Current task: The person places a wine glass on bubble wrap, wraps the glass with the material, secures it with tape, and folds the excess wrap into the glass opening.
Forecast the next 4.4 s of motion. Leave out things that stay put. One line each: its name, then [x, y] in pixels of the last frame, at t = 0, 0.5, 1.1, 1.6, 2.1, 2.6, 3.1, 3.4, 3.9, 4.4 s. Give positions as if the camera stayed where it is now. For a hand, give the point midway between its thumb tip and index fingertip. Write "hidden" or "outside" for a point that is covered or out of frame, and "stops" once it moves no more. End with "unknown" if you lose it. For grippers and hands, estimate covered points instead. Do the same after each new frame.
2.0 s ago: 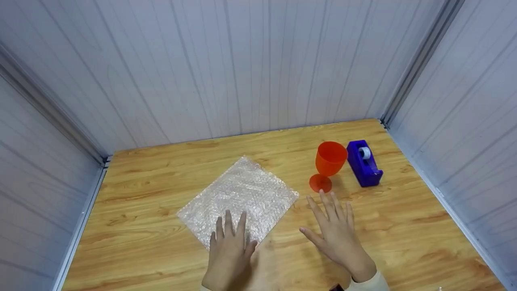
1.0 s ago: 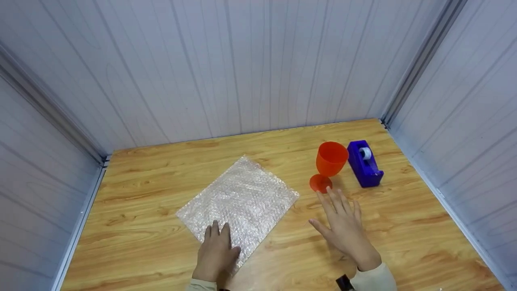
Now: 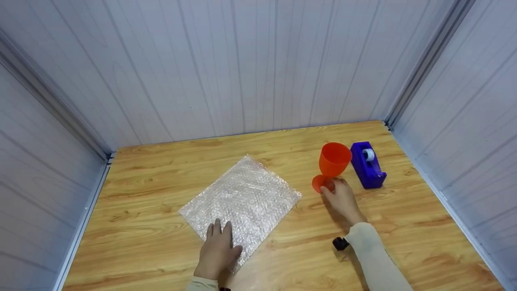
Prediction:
orange plastic wine glass: [331, 167] [329, 167] [324, 160] [328, 160] [325, 163] [322, 167] [317, 172] [312, 174] [299, 178] [283, 183]
bubble wrap sheet: [241, 209] [240, 209] [242, 208] [254, 205] [264, 206] [273, 206] [284, 206] [287, 207] stops
left hand: [232, 234] [231, 233] [232, 234] [234, 232] [239, 231] [248, 227] [256, 227] [259, 227] [257, 225] [244, 225]
right hand: [321, 184] [319, 179] [315, 174] [317, 176] [316, 181] [313, 186] [309, 192] [305, 195] [296, 203] [281, 209]

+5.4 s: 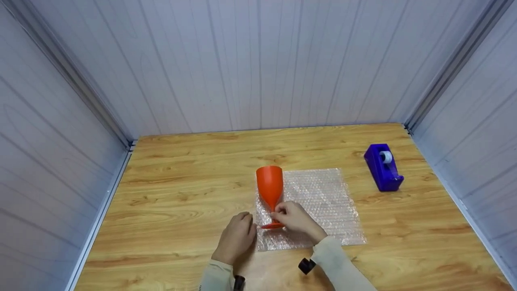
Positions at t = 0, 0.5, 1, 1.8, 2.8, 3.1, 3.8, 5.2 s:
left hand: [251, 219] [251, 216] [256, 195] [262, 190] [264, 184] [265, 184] [269, 186] [265, 183]
right hand: [271, 216] [269, 215] [268, 215] [268, 215] [274, 190] [273, 186] [277, 187] [286, 188]

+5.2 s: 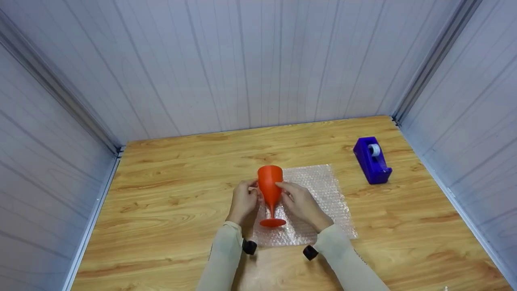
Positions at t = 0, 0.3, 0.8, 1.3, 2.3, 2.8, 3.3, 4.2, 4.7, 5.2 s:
orange plastic wine glass: [271, 192] [273, 192] [275, 192] [276, 193] [277, 193] [280, 192] [283, 193] [285, 192] stops
left hand: [255, 183] [259, 182] [261, 180] [265, 179] [268, 179] [272, 179] [275, 178] [280, 177] [283, 178] [285, 178]
right hand: [276, 187] [278, 187] [280, 187] [283, 188] [285, 189] [287, 189] stops

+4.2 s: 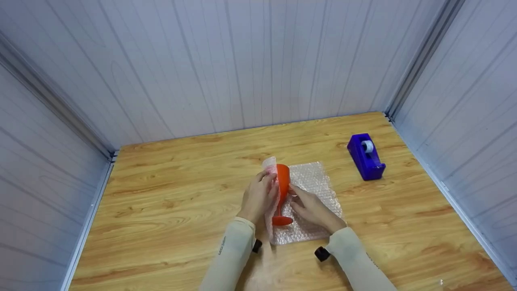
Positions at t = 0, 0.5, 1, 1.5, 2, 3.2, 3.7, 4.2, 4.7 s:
orange plastic wine glass: [279, 192] [282, 192] [282, 192] [283, 192] [283, 192] [288, 192] stops
left hand: [275, 176] [277, 177] [279, 177] [280, 176] [278, 177] [289, 178] [292, 179] [287, 177] [284, 177]
right hand: [287, 192] [287, 192] [283, 191] [284, 190] [285, 189] [293, 186] stops

